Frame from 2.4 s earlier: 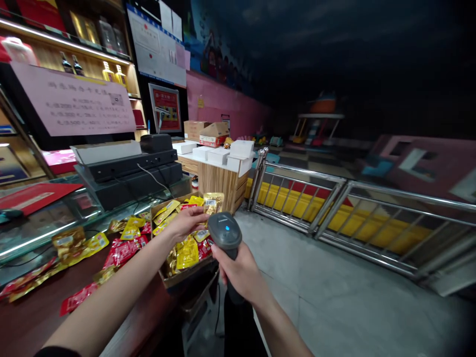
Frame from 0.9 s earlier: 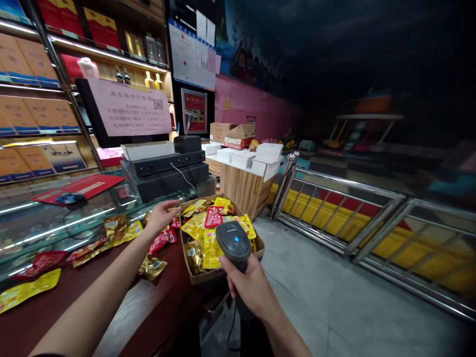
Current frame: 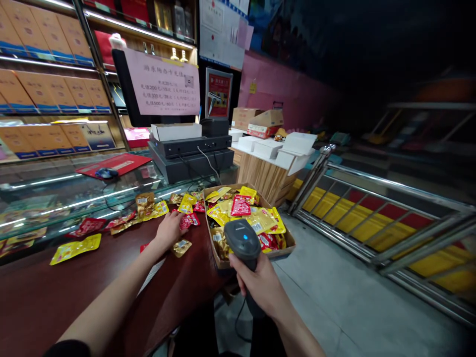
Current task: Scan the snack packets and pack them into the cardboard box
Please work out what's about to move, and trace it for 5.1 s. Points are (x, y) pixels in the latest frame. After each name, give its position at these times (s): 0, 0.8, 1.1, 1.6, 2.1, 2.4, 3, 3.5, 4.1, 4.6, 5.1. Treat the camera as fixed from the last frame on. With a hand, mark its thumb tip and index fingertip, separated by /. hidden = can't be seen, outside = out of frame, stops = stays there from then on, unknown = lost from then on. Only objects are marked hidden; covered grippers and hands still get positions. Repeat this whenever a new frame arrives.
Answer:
gray handheld barcode scanner: (243, 247) (288, 244) (313, 254) (319, 254) (322, 256) (304, 252) (237, 249) (237, 251) (282, 244) (298, 247) (301, 246)
red snack packet: (189, 220) (247, 206) (282, 211) (284, 213) (262, 237) stops
gold snack packet: (181, 247) (181, 247) (181, 247) (181, 247) (181, 247) (181, 247) (181, 247) (182, 249) (234, 203) (274, 203) (272, 203)
left hand: (186, 229)/(185, 215) (252, 214)/(242, 202) (293, 226)/(276, 213) (296, 226)/(279, 213) (267, 224)/(260, 216) (242, 218)/(238, 211) (172, 243)/(183, 237) (176, 244)/(185, 238) (227, 217)/(214, 208) (279, 220)/(263, 207) (280, 218)/(272, 205)
right hand: (227, 253)/(236, 264) (269, 248)/(271, 252) (290, 254)/(292, 259) (299, 255)/(296, 257) (305, 254)/(301, 264) (287, 251)/(285, 262) (221, 255)/(227, 264) (223, 256)/(228, 264) (265, 247)/(267, 255) (280, 249)/(279, 252) (283, 249)/(283, 255)

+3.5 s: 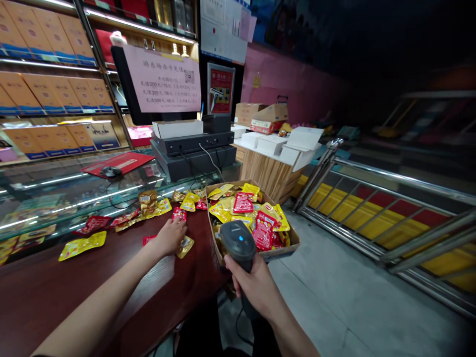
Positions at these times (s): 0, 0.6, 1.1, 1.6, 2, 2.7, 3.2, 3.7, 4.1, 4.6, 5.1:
gray handheld barcode scanner: (239, 249) (285, 242) (301, 245) (305, 244) (330, 248) (300, 246) (232, 237) (239, 237) (281, 245) (320, 256) (325, 249)
gold snack packet: (184, 246) (231, 200) (271, 199) (270, 199) (272, 206) (300, 244) stops
red snack packet: (179, 215) (179, 215) (179, 215) (179, 215) (179, 215) (179, 215) (180, 217) (182, 212) (250, 209) (273, 213) (248, 198)
left hand: (178, 241)/(187, 235) (229, 215)/(215, 205) (282, 217)/(266, 204) (284, 215)/(275, 201) (285, 221)/(274, 210) (256, 217)/(251, 211) (182, 216)/(175, 209) (188, 212)/(182, 207) (260, 217)/(248, 205) (287, 224)/(276, 209) (264, 200)/(248, 189)
right hand: (224, 254)/(230, 261) (267, 245)/(269, 253) (283, 248)/(282, 250) (286, 247)/(285, 253) (308, 247)/(305, 257) (284, 248)/(280, 256) (217, 242)/(223, 251) (223, 243)/(230, 254) (265, 249)/(266, 257) (301, 256)/(302, 266) (305, 250)/(300, 258)

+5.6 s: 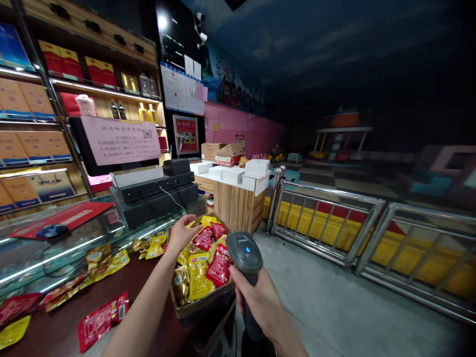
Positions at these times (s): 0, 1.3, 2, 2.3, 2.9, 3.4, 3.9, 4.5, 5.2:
gray handheld barcode scanner: (245, 260) (172, 287) (239, 272) (240, 270) (248, 270) (221, 273) (162, 282) (140, 292) (175, 310)
red snack packet: (103, 320) (145, 278) (218, 241) (218, 240) (201, 243) (201, 274) stops
red snack packet: (16, 307) (16, 307) (16, 307) (16, 307) (16, 307) (16, 307) (16, 307) (22, 309) (125, 271)
yellow snack packet: (13, 332) (13, 332) (13, 332) (13, 332) (13, 332) (13, 332) (13, 332) (13, 322) (126, 288)
red snack packet: (62, 291) (62, 291) (62, 291) (62, 291) (62, 291) (62, 291) (62, 291) (62, 291) (152, 259)
left hand: (201, 225)/(196, 217) (147, 280)/(145, 269) (225, 250)/(218, 240) (225, 248)/(220, 237) (209, 243)/(203, 235) (185, 256)/(182, 247) (90, 284)/(86, 282) (42, 305)/(16, 309) (136, 283)/(131, 271)
right hand: (226, 263)/(232, 272) (153, 301)/(165, 306) (222, 279)/(229, 289) (223, 277)/(229, 289) (230, 275)/(236, 291) (204, 279)/(212, 294) (141, 295)/(155, 302) (118, 308)/(133, 314) (153, 330)/(167, 336)

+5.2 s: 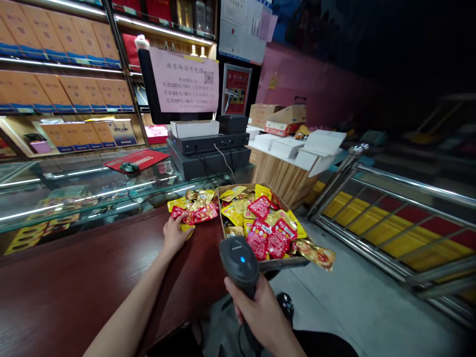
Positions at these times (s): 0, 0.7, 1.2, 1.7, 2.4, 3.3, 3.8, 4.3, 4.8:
gray handheld barcode scanner: (240, 267) (298, 328) (303, 296) (316, 304) (320, 305) (316, 246) (248, 255) (214, 272) (235, 277)
red snack packet: (181, 214) (188, 212) (237, 213) (278, 227) (277, 231) (256, 204) stops
yellow snack packet: (186, 229) (180, 238) (180, 238) (180, 238) (180, 238) (180, 238) (180, 238) (178, 234) (198, 237)
red snack packet: (205, 212) (208, 224) stops
left hand: (191, 227)/(186, 216) (190, 222)/(188, 217) (239, 218)/(239, 214) (292, 255)/(280, 232) (292, 260)/(283, 239) (262, 192)/(251, 187) (185, 219)/(184, 214) (181, 235)/(168, 229) (199, 238)/(195, 219)
right hand: (223, 277)/(230, 284) (277, 340)/(282, 346) (283, 303)/(290, 304) (291, 309)/(295, 312) (296, 309)/(296, 312) (301, 246)/(296, 260) (234, 263)/(236, 269) (199, 283)/(207, 283) (218, 286)/(226, 287)

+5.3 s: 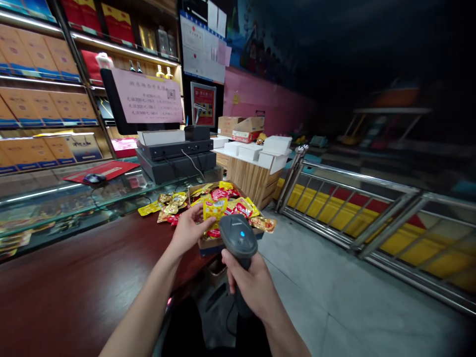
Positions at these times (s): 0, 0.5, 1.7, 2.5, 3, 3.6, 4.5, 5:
gray handheld barcode scanner: (239, 243) (248, 244) (259, 213) (226, 216) (207, 241) (188, 272) (233, 246) (259, 229)
yellow snack packet: (214, 209) (225, 212) (226, 191) (222, 193) (222, 193) (222, 193) (222, 193) hidden
gold snack packet: hidden hidden hidden (171, 201) (167, 215) (176, 231) (207, 205) (234, 189)
left hand: (219, 218)/(215, 210) (229, 221)/(225, 218) (220, 187)/(218, 179) (177, 207)/(171, 201) (171, 219)/(165, 215) (178, 245)/(173, 236) (212, 215)/(203, 210) (233, 192)/(230, 185)
right hand: (221, 249)/(224, 262) (229, 250)/(231, 262) (248, 212)/(246, 226) (214, 218)/(219, 231) (192, 250)/(198, 255) (170, 290)/(180, 286) (215, 254)/(220, 258) (246, 230)/(244, 241)

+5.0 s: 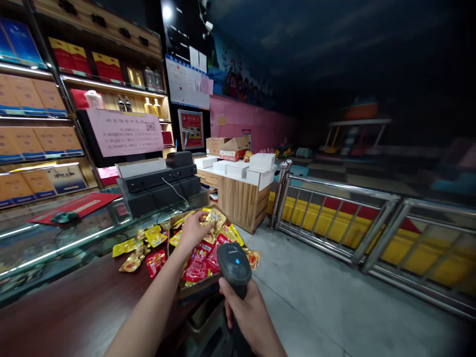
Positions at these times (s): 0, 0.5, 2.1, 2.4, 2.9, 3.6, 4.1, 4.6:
gray handheld barcode scanner: (235, 271) (232, 269) (194, 304) (197, 313) (189, 318) (215, 273) (206, 275) (197, 279)
gold snack packet: (134, 261) (134, 261) (175, 240) (184, 248) (185, 247) (197, 216) (192, 227) (192, 227)
left hand: (212, 223)/(209, 215) (206, 223)/(204, 216) (170, 248)/(165, 240) (180, 257)/(175, 246) (177, 256)/(176, 242) (197, 215)/(194, 209) (168, 226)/(169, 222) (164, 266)/(162, 255)
right hand: (219, 276)/(221, 286) (218, 274)/(222, 286) (173, 318)/(180, 331) (175, 326)/(181, 333) (166, 332)/(175, 340) (197, 279)/(205, 285) (188, 281)/(195, 288) unknown

